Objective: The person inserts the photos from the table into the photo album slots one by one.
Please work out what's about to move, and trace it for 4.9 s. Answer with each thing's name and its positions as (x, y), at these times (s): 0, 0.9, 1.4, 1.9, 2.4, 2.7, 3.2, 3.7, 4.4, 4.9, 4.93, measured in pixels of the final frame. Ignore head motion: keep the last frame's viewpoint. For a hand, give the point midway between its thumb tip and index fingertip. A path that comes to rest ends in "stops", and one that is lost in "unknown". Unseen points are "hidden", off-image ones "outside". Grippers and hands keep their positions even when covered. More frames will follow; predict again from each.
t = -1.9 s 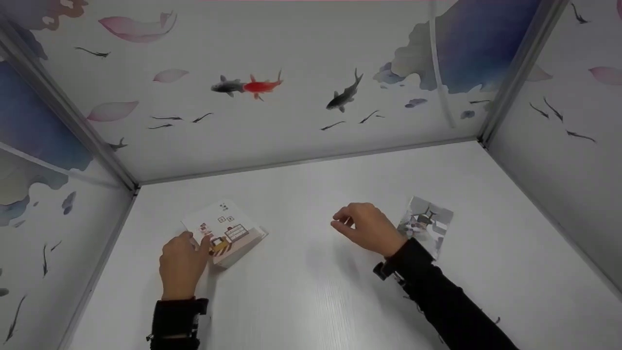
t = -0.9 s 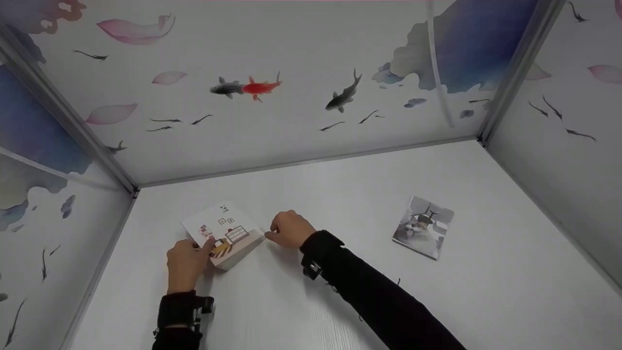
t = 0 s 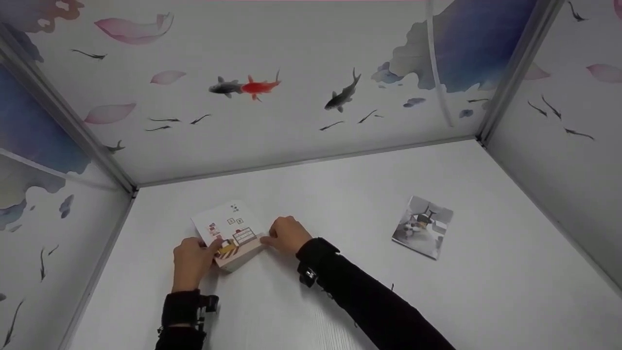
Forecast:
white illustrated photo album: (229, 234) (255, 240) (283, 247) (311, 256) (332, 270) (333, 271) (333, 271) (333, 271) (337, 272) (344, 274) (344, 275)
gray-toned photo: (423, 227) (423, 227) (423, 227) (423, 227) (423, 227) (423, 227) (425, 225) (424, 220) (420, 211) stops
stack of photos: (423, 229) (423, 229) (423, 229) (423, 229) (423, 229) (423, 229) (425, 227) (424, 222) (420, 213) stops
left hand: (222, 245) (248, 249) (274, 256) (300, 265) (317, 278) (318, 279) (316, 278) (317, 277) (321, 279) (327, 283) (328, 284)
right hand: (272, 243) (294, 257) (321, 269) (348, 286) (367, 304) (370, 305) (427, 238) (434, 237) (440, 228) (381, 254) (379, 254)

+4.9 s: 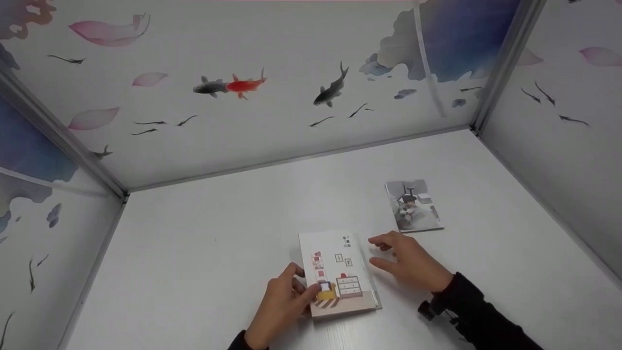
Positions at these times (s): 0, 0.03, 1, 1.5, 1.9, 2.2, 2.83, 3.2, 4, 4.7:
white illustrated photo album: (336, 273) (337, 274) (339, 274) (338, 270) (336, 268) (336, 268) (335, 267) (334, 269) (316, 274) (309, 277)
left hand: (319, 283) (320, 283) (323, 302) (320, 300) (340, 308) (349, 306) (346, 303) (338, 299) (268, 281) (254, 293)
right hand: (374, 251) (371, 251) (357, 236) (358, 226) (352, 223) (351, 221) (352, 244) stops

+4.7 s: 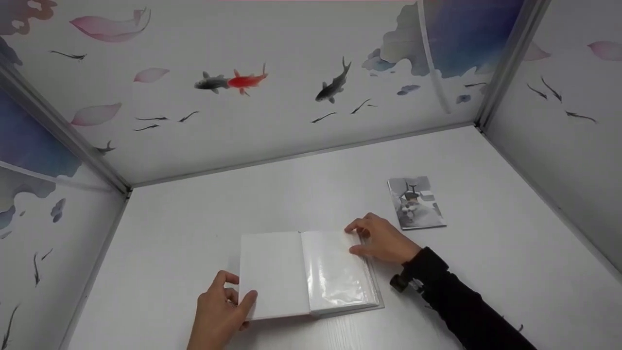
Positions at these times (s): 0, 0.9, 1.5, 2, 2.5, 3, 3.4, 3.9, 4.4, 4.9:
left hand: (255, 289) (268, 292) (267, 295) (267, 297) (283, 279) (334, 281) (337, 287) stops
right hand: (352, 242) (355, 238) (354, 237) (353, 237) (354, 237) (358, 231) (382, 205) (415, 183) (419, 186) (422, 188)

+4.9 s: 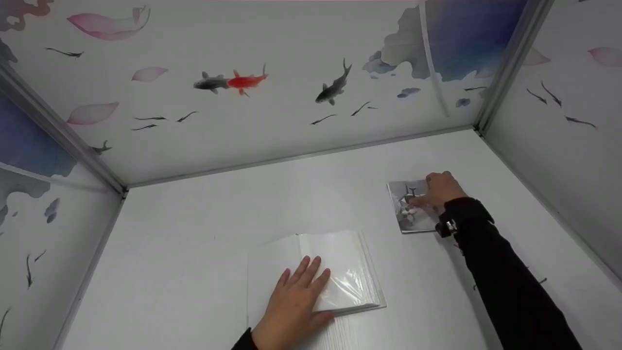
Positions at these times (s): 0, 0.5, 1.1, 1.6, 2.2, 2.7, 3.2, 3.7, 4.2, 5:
gray-toned photo: (415, 206) (415, 205) (417, 203) (415, 202) (415, 195) (413, 188) (387, 189) (345, 194) (333, 195) (331, 193)
right hand: (421, 192) (420, 189) (426, 198) (432, 196) (434, 190) (434, 185) (408, 189) (368, 196) (354, 200) (353, 202)

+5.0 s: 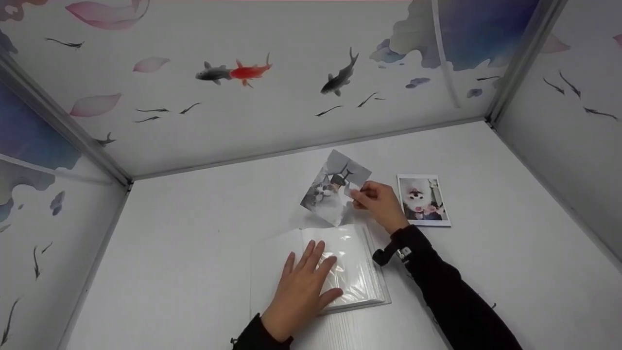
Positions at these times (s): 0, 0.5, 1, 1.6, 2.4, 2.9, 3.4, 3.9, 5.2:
gray-toned photo: (335, 188) (336, 188) (338, 187) (337, 188) (340, 185) (339, 186) (335, 194) (335, 199) (332, 203)

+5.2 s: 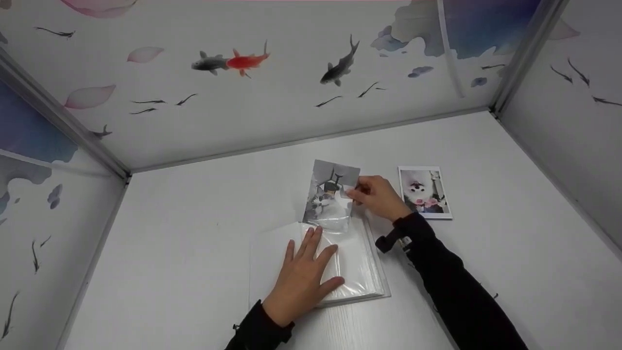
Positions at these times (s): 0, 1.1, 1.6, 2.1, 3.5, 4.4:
gray-toned photo: (331, 195) (325, 207) (324, 208) (325, 211) (326, 221) (327, 227)
left hand: (344, 264) (344, 263) (343, 263) (332, 281) stops

